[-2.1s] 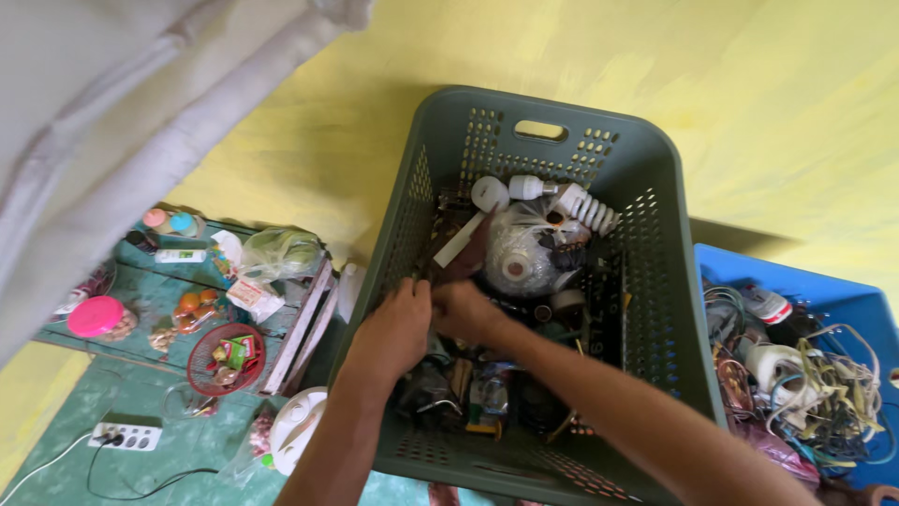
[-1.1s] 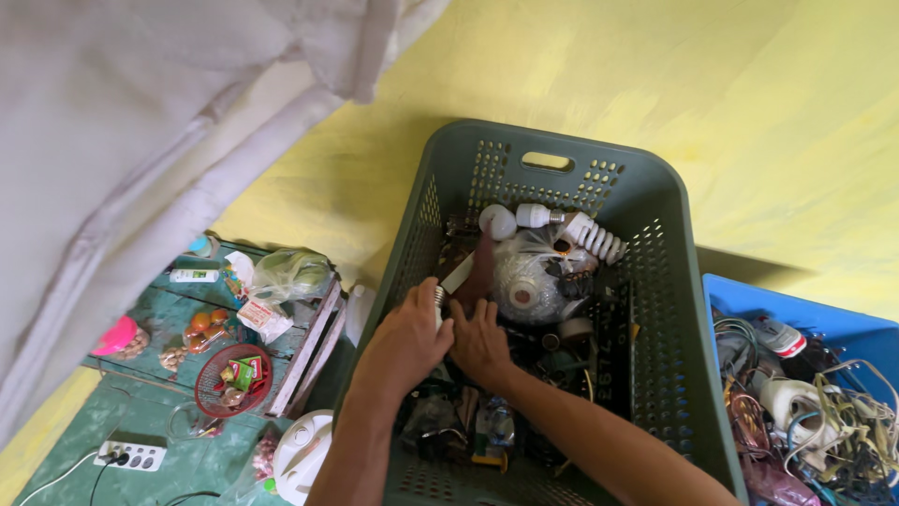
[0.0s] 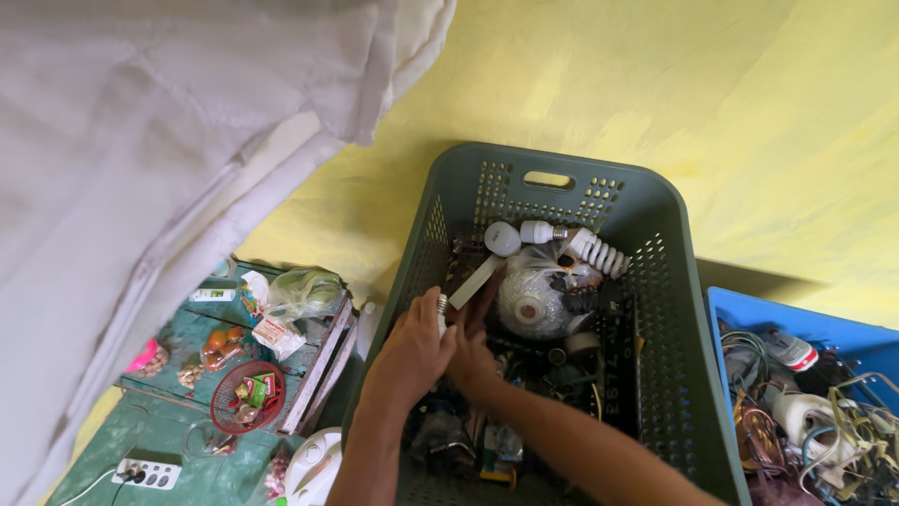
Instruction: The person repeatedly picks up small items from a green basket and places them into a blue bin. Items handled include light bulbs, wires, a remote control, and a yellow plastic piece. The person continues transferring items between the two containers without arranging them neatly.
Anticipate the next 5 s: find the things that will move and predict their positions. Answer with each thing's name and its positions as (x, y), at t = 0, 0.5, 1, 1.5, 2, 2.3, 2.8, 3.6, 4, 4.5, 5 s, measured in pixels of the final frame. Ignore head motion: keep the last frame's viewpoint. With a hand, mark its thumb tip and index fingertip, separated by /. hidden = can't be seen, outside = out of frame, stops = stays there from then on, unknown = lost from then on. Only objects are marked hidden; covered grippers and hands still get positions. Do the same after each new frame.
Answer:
white bulb with screw base: (441, 313) (474, 298) (730, 366) outside outside outside (823, 379) hidden hidden hidden (780, 455)
wire bundle with black socket: hidden (516, 364) outside outside outside outside (850, 370) (862, 437) stops
flat reddish-brown sheath: (482, 299) (551, 278) outside hidden hidden hidden (878, 369) (817, 364) (801, 357) (753, 319) (764, 314)
blue and black card package: hidden hidden hidden (674, 406) (734, 423) (766, 432) (813, 445) outside stops
left hand: (453, 330)/(432, 292) (495, 302)/(463, 266) (734, 340)/(718, 313) outside outside outside (831, 344)/(795, 348) (748, 416)/(730, 374) (756, 430)/(737, 385) (835, 422)/(793, 375) (812, 390)/(773, 341)
right hand: (448, 355)/(444, 331) (517, 350)/(503, 324) (847, 318)/(872, 289) outside outside outside (804, 374)/(805, 345) (803, 496)/(774, 461) (808, 374)/(809, 350) (753, 329)/(747, 318) (794, 341)/(784, 319)

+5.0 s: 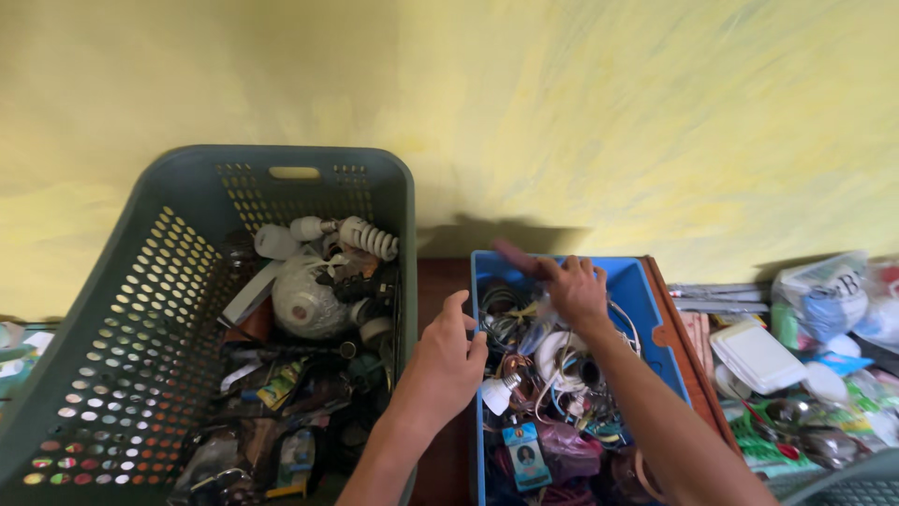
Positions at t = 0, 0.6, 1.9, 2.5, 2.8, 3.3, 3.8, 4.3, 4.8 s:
flat reddish-brown sheath: (525, 261) (505, 298) (512, 294) stops
gray oval plastic grille: (250, 294) (250, 294) (247, 280) (149, 356) (135, 367) (144, 360) (144, 360) (135, 392) (256, 375)
left hand: (483, 334)/(461, 295) (482, 335)/(477, 303) (181, 390)/(182, 367) (175, 363)/(133, 319) (159, 360)/(115, 322) (165, 358)/(125, 331) (163, 355)/(125, 333) (159, 339)/(97, 310) (267, 304)/(223, 272)
right hand: (550, 280)/(542, 262) (521, 291)/(520, 282) (221, 323)/(209, 308) (170, 357)/(162, 351) (241, 262)/(226, 250) (229, 271)/(222, 264) (242, 333)/(238, 311) (239, 282)/(223, 272) (390, 211)/(379, 196)

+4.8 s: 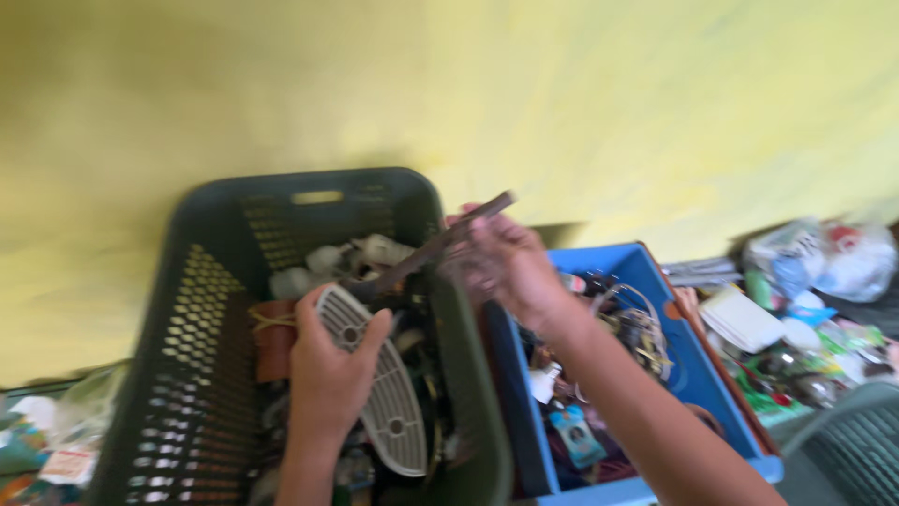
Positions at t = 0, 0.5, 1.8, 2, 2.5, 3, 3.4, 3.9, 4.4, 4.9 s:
gray oval plastic grille: (377, 379) (554, 400) (562, 402) (562, 405) (563, 389) (578, 369) (601, 412) (611, 419) (588, 448) (597, 445)
long rusty metal tool: (435, 249) (617, 294) (556, 264) (546, 265) (564, 260) stops
left hand: (384, 313)/(334, 289) (578, 342)/(530, 306) (580, 363)/(545, 344) (579, 359)/(544, 338) (580, 330)/(542, 312) (577, 316)/(541, 314) (580, 362)/(559, 355) (607, 410)/(595, 393) (574, 428)/(578, 420) (576, 357)/(552, 309)
right hand: (478, 221)/(462, 210) (647, 257)/(631, 259) (537, 260)/(536, 261) (561, 254)/(555, 250) (646, 384)/(631, 372) (653, 442)/(661, 429) (621, 417)/(598, 378) (616, 418)/(592, 394) (594, 445)/(577, 427) (564, 332)/(562, 327)

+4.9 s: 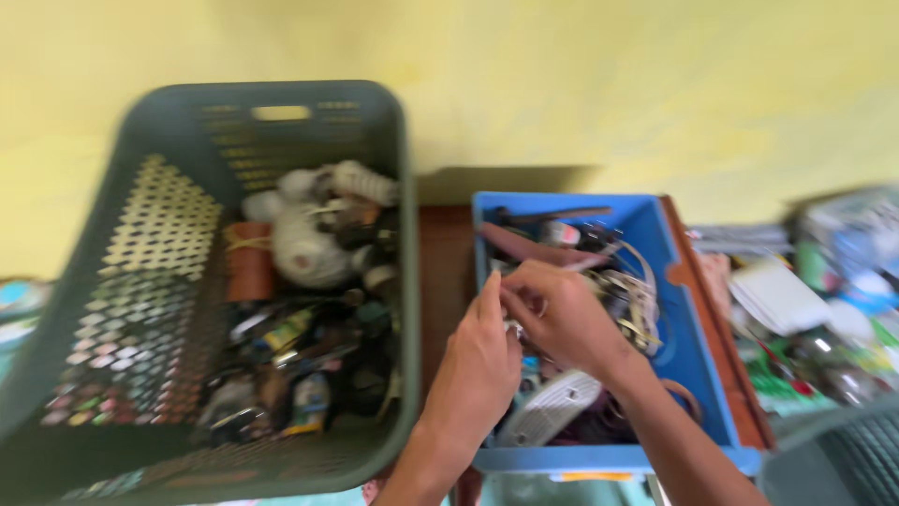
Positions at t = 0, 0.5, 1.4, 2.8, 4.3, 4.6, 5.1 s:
shiny brass cylinder: hidden hidden (283, 319) (137, 330) (78, 321) (176, 263) (511, 305)
yellow-green packet: (285, 330) (285, 330) hidden (168, 306) (105, 289) (215, 231) (532, 288)
black cable with clear plastic bag: hidden hidden hidden hidden (265, 330) (347, 251) (577, 293)
left hand: (508, 332)/(492, 274) (223, 342)/(215, 327) (189, 378)/(192, 364) (147, 345)/(123, 345) (107, 311)/(89, 317) (231, 253)/(222, 259) (544, 311)/(534, 306)
right hand: (504, 302)/(506, 296) (318, 351)/(311, 335) (281, 342)/(285, 315) (323, 328)/(315, 316) (225, 354)/(236, 324) (295, 292)/(322, 264) (563, 302)/(580, 281)

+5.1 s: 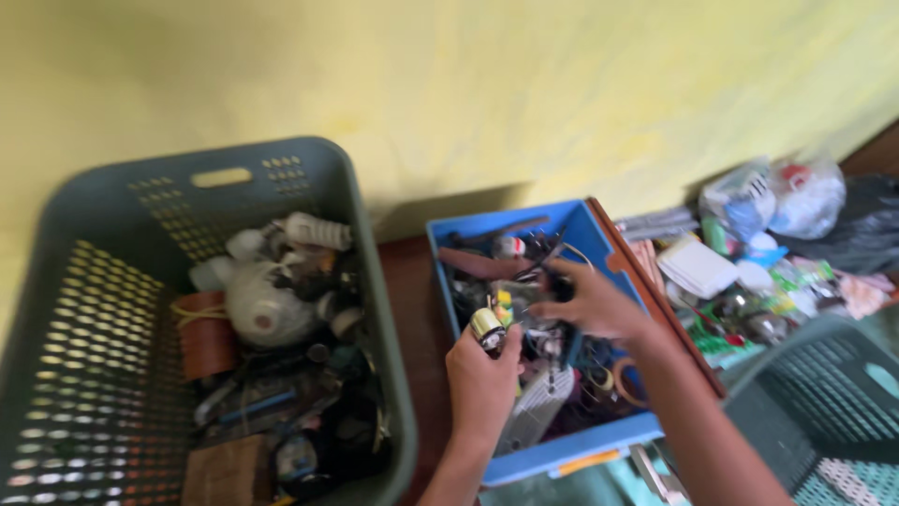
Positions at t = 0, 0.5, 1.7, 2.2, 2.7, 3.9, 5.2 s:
shiny brass cylinder: (487, 327) (515, 374) hidden hidden hidden hidden hidden
yellow-green packet: (503, 308) hidden (503, 407) stops
black cable with clear plastic bag: (541, 302) (519, 334) (538, 326) (538, 326) (538, 326) (538, 326) hidden
coiled black rubber strap: hidden hidden hidden hidden hidden (367, 444) (257, 349)
left hand: (519, 327)/(508, 324) (525, 397)/(498, 372) (307, 401)/(311, 394) (194, 438)/(199, 432) (199, 440)/(202, 433) (198, 440)/(204, 436) (236, 391)/(199, 341)
right hand: (532, 314)/(543, 292) (533, 316)/(529, 297) (291, 355)/(302, 346) (319, 469)/(313, 461) (322, 469)/(306, 459) (343, 425)/(338, 423) (282, 335)/(265, 313)

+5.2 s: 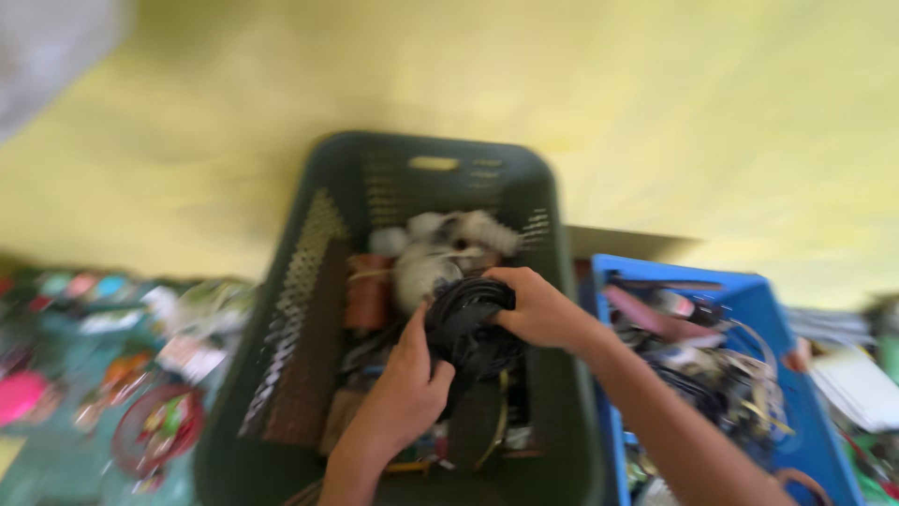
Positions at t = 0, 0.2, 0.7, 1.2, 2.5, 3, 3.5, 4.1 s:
coiled black rubber strap: (472, 325) (566, 300) (690, 332) (773, 312) (731, 319) stops
left hand: (444, 355)/(423, 301) (525, 309)/(521, 284) (700, 346)/(664, 325) (701, 355)/(668, 327) (675, 326)/(670, 311) (455, 328)/(455, 318) (420, 356)/(422, 348) (418, 367)/(417, 353)
right hand: (488, 319)/(476, 295) (587, 292)/(583, 280) (708, 346)/(695, 353) (781, 313)/(800, 297) (692, 306)/(693, 298) (490, 340)/(496, 326) (515, 425)/(499, 411) (505, 381)/(496, 351)

